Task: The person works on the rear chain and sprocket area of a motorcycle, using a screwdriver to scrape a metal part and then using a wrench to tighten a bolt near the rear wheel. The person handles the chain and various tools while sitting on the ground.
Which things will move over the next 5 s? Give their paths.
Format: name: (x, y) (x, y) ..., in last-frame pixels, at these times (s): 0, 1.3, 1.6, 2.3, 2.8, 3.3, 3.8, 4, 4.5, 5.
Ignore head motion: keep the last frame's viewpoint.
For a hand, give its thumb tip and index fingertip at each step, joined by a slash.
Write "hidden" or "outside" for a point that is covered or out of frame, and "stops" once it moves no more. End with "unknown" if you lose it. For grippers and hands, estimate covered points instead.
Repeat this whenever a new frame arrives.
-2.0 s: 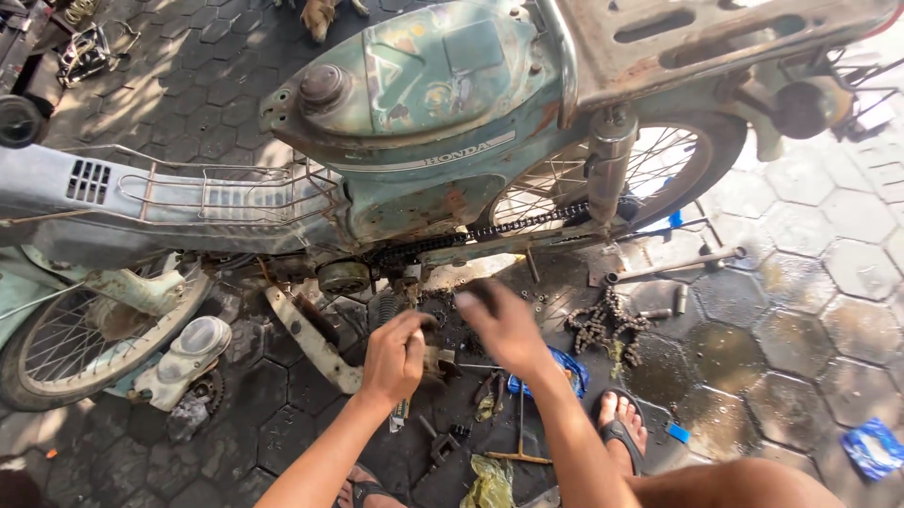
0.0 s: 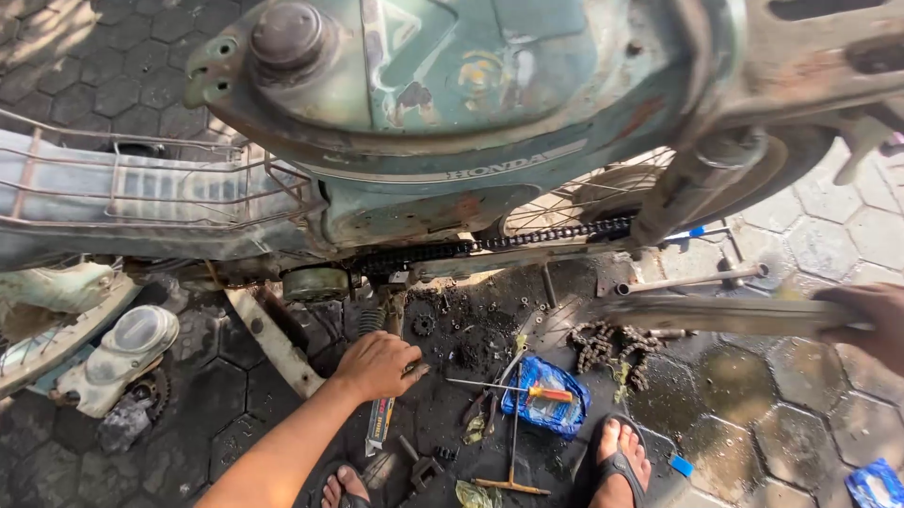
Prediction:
long rusty metal chain guard: (756, 316) (678, 212) (635, 207) (641, 213) (644, 209) (645, 207) (637, 209) (621, 209) (621, 218) (597, 217)
left hand: (422, 373)/(410, 362) (418, 388)/(401, 379) (424, 373)/(417, 359) (420, 364)/(407, 355) (420, 359)/(408, 349) (416, 362)/(401, 353) (569, 239)/(548, 190) (542, 227)/(528, 215) (525, 239)/(513, 236) (462, 249)/(471, 223)
right hand: (605, 433)/(620, 421) (721, 228)/(728, 206) (701, 228)/(697, 204) (687, 223)/(682, 200) (702, 219)/(689, 179) (690, 221)/(680, 187) (688, 218)/(681, 194) (684, 213)/(691, 171) (685, 208)/(684, 179) (701, 208)/(712, 171)

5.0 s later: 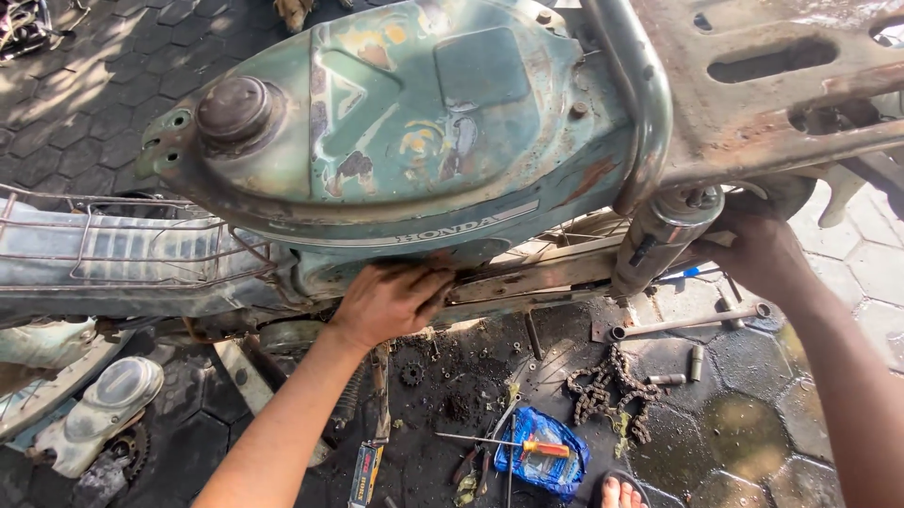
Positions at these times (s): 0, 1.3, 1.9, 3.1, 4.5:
long rusty metal chain guard: (579, 264) (541, 269) (503, 283) (488, 280) (498, 271)
left hand: (443, 300)/(451, 274) (420, 311)/(407, 278) (404, 316)/(401, 289) (408, 308)/(393, 286) (534, 297)/(528, 248)
right hand: (687, 251)/(696, 214) (686, 262)/(703, 225) (673, 281)/(683, 246) (643, 268)/(638, 233) (618, 305)/(664, 231)

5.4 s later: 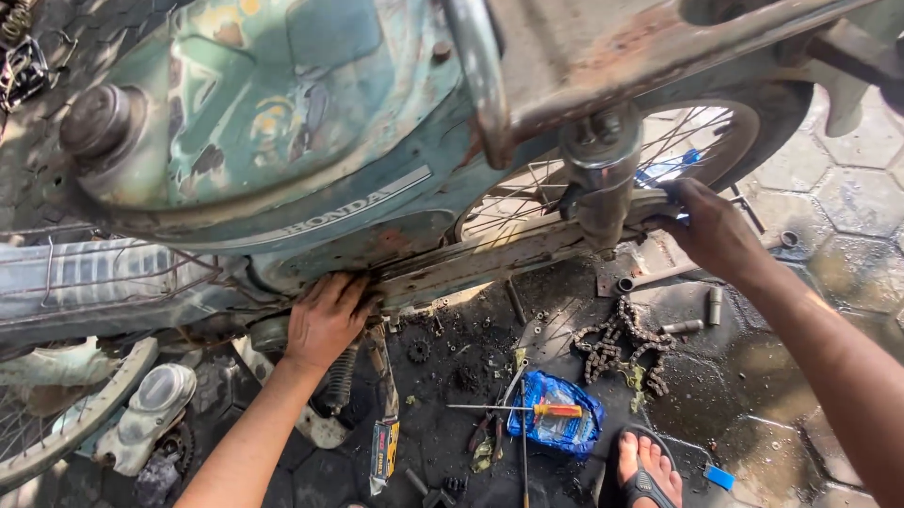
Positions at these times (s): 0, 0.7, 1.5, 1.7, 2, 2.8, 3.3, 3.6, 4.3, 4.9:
long rusty metal chain guard: (516, 248) (526, 232) (523, 237) (512, 241) (504, 245) (504, 245) (504, 245) (504, 245) (519, 247) (515, 245)
left hand: (371, 299)/(364, 279) (369, 285)/(361, 267) (371, 285)/(364, 267) (370, 295)/(355, 273) (389, 361)/(384, 350) (394, 351)/(390, 341) (391, 353)/(382, 341) (451, 356)/(453, 335) (586, 241)/(594, 214) (579, 238)/(596, 208)
right hand: (654, 223)/(663, 193) (657, 201)/(671, 177) (653, 221)/(669, 180) (684, 230)/(711, 220) (591, 327)/(600, 330) (573, 314)/(576, 315) (613, 276)/(615, 272) (624, 251)/(629, 245) (617, 245)/(623, 240) (622, 242)/(622, 240)

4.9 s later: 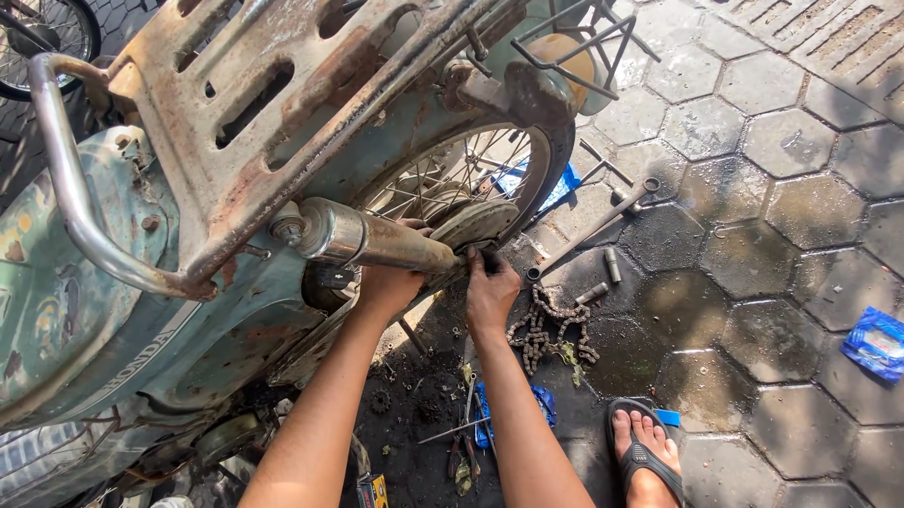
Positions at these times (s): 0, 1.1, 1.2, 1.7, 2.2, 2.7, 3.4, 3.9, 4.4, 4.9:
left hand: (429, 263)/(432, 234) (425, 266)/(432, 236) (424, 266)/(430, 237) (428, 267)/(431, 238) (426, 269)/(430, 236) (428, 270)/(428, 238) (426, 269)/(424, 237) (428, 270)/(420, 248) (426, 278)/(415, 253) (413, 297)/(395, 266)

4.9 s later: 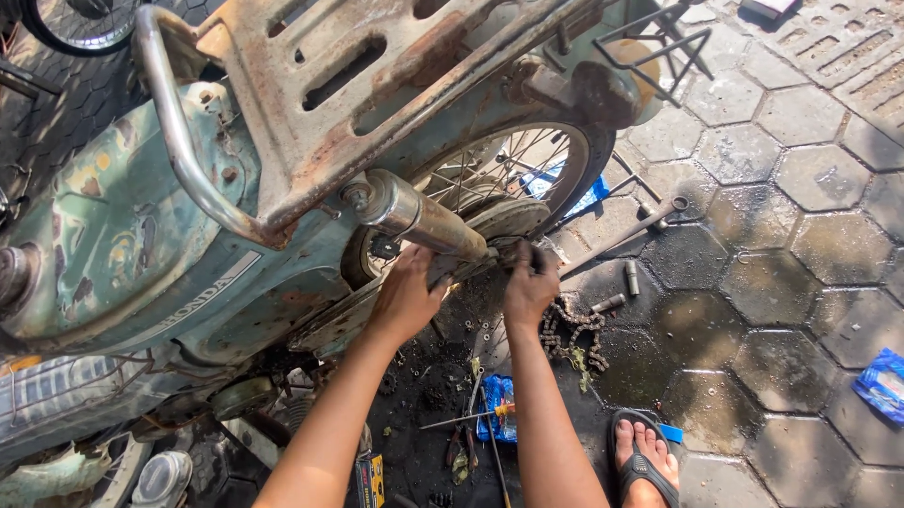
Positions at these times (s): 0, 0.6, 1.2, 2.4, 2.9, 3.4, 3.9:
small metal bolt: hidden hidden hidden hidden (377, 401) (367, 398) (354, 379)
left hand: (448, 283)/(432, 251) (365, 448)/(381, 405) (345, 428)/(357, 388) (350, 408)/(361, 377) (358, 413)/(366, 394) (355, 411)/(351, 398) (343, 390)/(336, 380)
right hand: (520, 242)/(522, 247) (494, 338)/(498, 331) (500, 341)/(500, 331) (437, 363)/(434, 361) (387, 404)/(386, 399) (377, 393)/(376, 391) (367, 382)/(370, 369)

